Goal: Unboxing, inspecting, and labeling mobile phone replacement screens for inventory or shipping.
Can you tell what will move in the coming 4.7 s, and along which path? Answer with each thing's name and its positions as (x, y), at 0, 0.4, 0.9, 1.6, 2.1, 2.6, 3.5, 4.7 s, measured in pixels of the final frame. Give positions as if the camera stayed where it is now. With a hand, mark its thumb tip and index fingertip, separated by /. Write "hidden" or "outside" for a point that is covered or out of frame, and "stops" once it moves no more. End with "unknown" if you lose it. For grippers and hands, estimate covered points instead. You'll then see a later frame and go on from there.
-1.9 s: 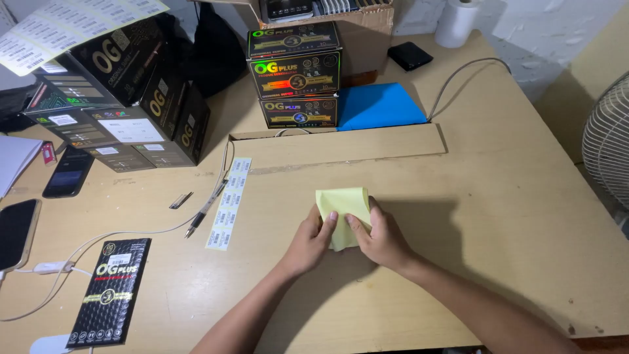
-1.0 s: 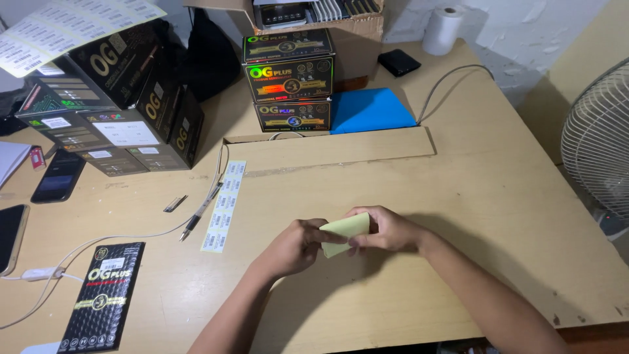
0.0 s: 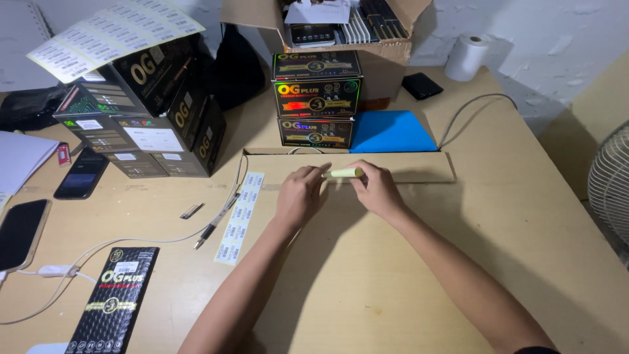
yellow cleaning cloth: (343, 174) (332, 153) (333, 151) stops
large sheet of barcode labels: (113, 37) (113, 37) (113, 37) (113, 37) (149, 55) (373, 199) (420, 154) (421, 162)
black OG cardboard box: (138, 73) (138, 73) (138, 73) (138, 73) (175, 118) (332, 237) (350, 213) (355, 236)
left hand: (324, 178)/(330, 168) (326, 155)/(327, 150) (330, 157)/(329, 159) (165, 83)/(35, 41) (182, 113)/(148, 96) (349, 251)/(331, 215) (328, 259)/(298, 188) (354, 261)/(336, 248)
right hand: (351, 178)/(346, 170) (346, 153)/(341, 150) (343, 161)/(340, 154) (341, 159)/(340, 141) (354, 184)/(353, 159) (384, 222)/(387, 198) (459, 175)/(454, 183) (394, 264)/(383, 211)

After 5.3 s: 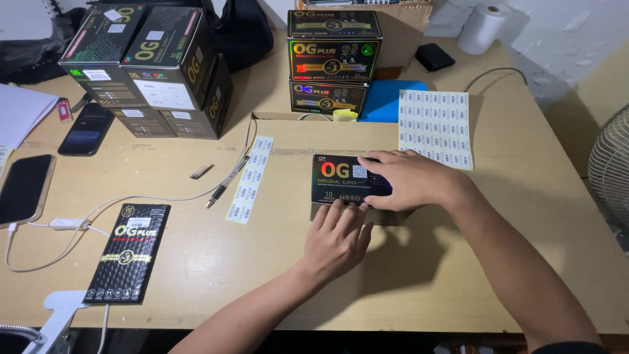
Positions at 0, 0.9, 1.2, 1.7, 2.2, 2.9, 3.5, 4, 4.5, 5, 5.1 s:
black OG cardboard box: (362, 185) (364, 191) (364, 181) (363, 191) (373, 185) (377, 191) (356, 178) (311, 179) (318, 168) (328, 174) (327, 174)
stack of black screen packets: hidden (365, 188) (365, 188) (365, 188) (365, 188) (394, 198) hidden hidden (268, 192) (281, 188) (280, 188)
left hand: (371, 223)/(366, 207) (357, 220)/(360, 211) (362, 216)/(358, 204) (314, 182)/(298, 181) (321, 188)/(310, 188) (393, 226)/(373, 155) (332, 184)/(322, 157) (248, 179)/(314, 156) (265, 162)/(313, 158) (285, 162)/(316, 167) (285, 160)/(315, 166)
right hand: (365, 202)/(360, 163) (379, 177)/(369, 163) (386, 115)/(401, 118) (369, 169)/(371, 152) (428, 184)/(419, 158) (417, 181)/(415, 171) (416, 208)/(401, 152) (316, 198)/(335, 134) (321, 177)/(342, 123) (333, 177)/(352, 128) (335, 178)/(353, 128)

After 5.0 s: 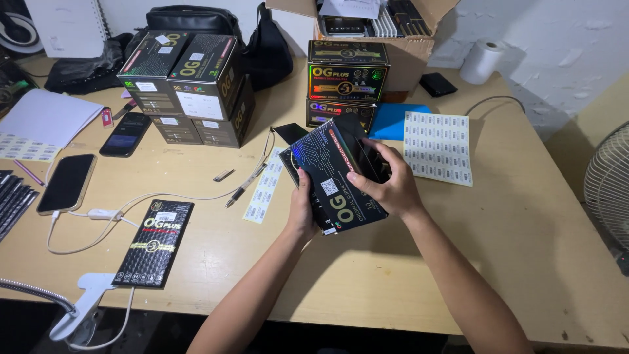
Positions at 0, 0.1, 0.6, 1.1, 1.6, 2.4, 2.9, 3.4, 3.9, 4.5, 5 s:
black OG cardboard box: (339, 175) (339, 175) (336, 177) (356, 172) (462, 137) (416, 140) stops
stack of black screen packets: (300, 182) (298, 181) (294, 187) (312, 188) (320, 175) (354, 197) (355, 197) (344, 175) (337, 171) stops
black OG screen packet: hidden hidden hidden hidden hidden hidden hidden (347, 170) (353, 171) (347, 207) (357, 228)
left hand: (302, 164)/(328, 172) (302, 163)/(327, 171) (295, 163)/(322, 163) (308, 170)/(319, 169) (290, 167)/(310, 165) (357, 219)/(328, 177) (352, 246)/(338, 167) (349, 177)/(328, 178) (297, 160)/(295, 156) (369, 233)/(329, 165) (380, 247)/(391, 203)
right hand: (344, 177)/(362, 137) (345, 179)/(362, 137) (347, 181)/(362, 138) (367, 172)/(373, 140) (501, 157)/(474, 148) (346, 243)/(349, 202) (348, 245)/(353, 204) (333, 190)/(345, 191) (364, 181)/(370, 183) (350, 255)/(357, 245) (393, 238)/(393, 237)

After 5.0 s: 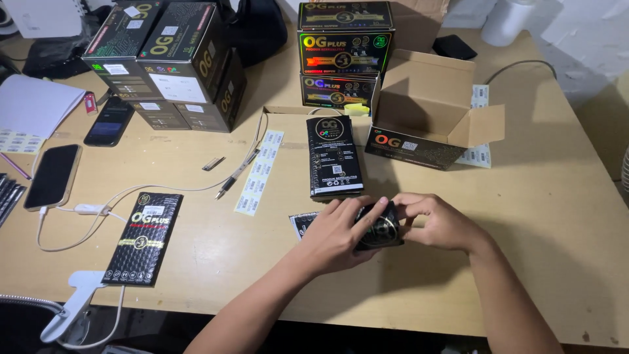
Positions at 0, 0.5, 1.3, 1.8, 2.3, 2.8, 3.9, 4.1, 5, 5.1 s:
black OG screen packet: (352, 226) (365, 235) (357, 235) stops
phone screen with orange flex cable: (401, 218) (457, 176) (371, 183) (391, 168) (385, 174) (390, 171) (424, 147) (412, 154) (364, 207) (365, 210)
left hand: (378, 245)/(389, 199) (393, 259)/(383, 210) (346, 201)/(355, 210) (383, 231)/(381, 240) (375, 218)/(389, 241) (386, 235)/(384, 219) (388, 283)/(394, 257) (385, 288)/(389, 251) (368, 232)/(378, 235) (367, 230)/(376, 236)
right hand: (393, 235)/(393, 233) (509, 146)/(495, 171) (378, 213)/(383, 224) (397, 193)/(402, 215) (401, 193)/(396, 208) (392, 202)/(399, 227) (431, 174)/(429, 193) (416, 184)/(433, 210) (383, 211)/(377, 233) (383, 216)/(377, 239)

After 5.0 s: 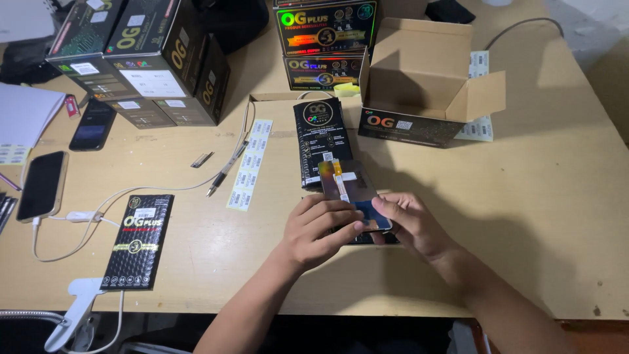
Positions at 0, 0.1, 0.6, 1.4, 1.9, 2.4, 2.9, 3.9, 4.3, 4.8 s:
phone screen with orange flex cable: (352, 197) (353, 200) (363, 168) (354, 166) (336, 149) (342, 147) (347, 157) (339, 154) (360, 205) (361, 198)
left hand: (355, 224)/(365, 228) (355, 222)/(363, 228) (319, 190)/(337, 179) (326, 191)/(324, 177) (309, 178)/(302, 160) (314, 191)/(306, 163) (320, 207)/(313, 176) (318, 190)/(319, 183) (313, 198)/(315, 203) (313, 185)/(328, 197)
right hand: (373, 199)/(370, 221) (373, 205)/(369, 228) (373, 204)/(377, 162) (401, 167)/(407, 168) (372, 225)/(373, 228) (427, 195)/(428, 198) (435, 196)/(438, 198) (415, 194)/(423, 197) (427, 171)/(421, 183) (432, 166)/(427, 178)

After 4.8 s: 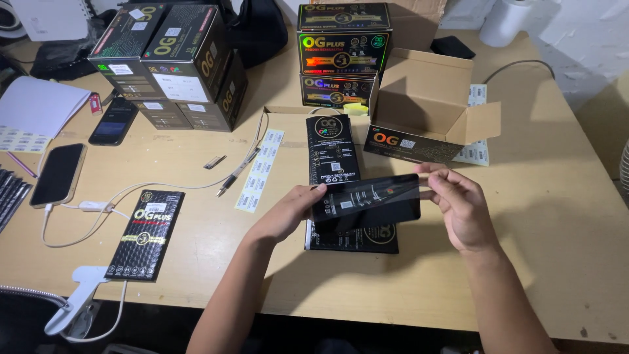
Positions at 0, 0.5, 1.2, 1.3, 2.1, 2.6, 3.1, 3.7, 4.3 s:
phone screen with orange flex cable: (366, 204) (364, 184) (370, 166) (370, 163) (382, 184) (385, 184) (388, 199) (378, 205) (356, 230)
left hand: (322, 188)/(335, 201) (328, 183)/(337, 181) (334, 181)/(351, 159) (333, 184)/(350, 162) (341, 196)/(357, 179) (341, 192)/(362, 172) (349, 206)/(361, 212) (349, 204)/(362, 209) (341, 198)/(354, 199)
right hand: (434, 177)/(429, 189) (438, 173)/(434, 181) (346, 233)/(343, 209) (352, 225)/(350, 206) (420, 183)/(404, 182) (499, 164)/(457, 148) (396, 200)/(403, 167) (389, 205)/(389, 181) (360, 227)/(356, 207)

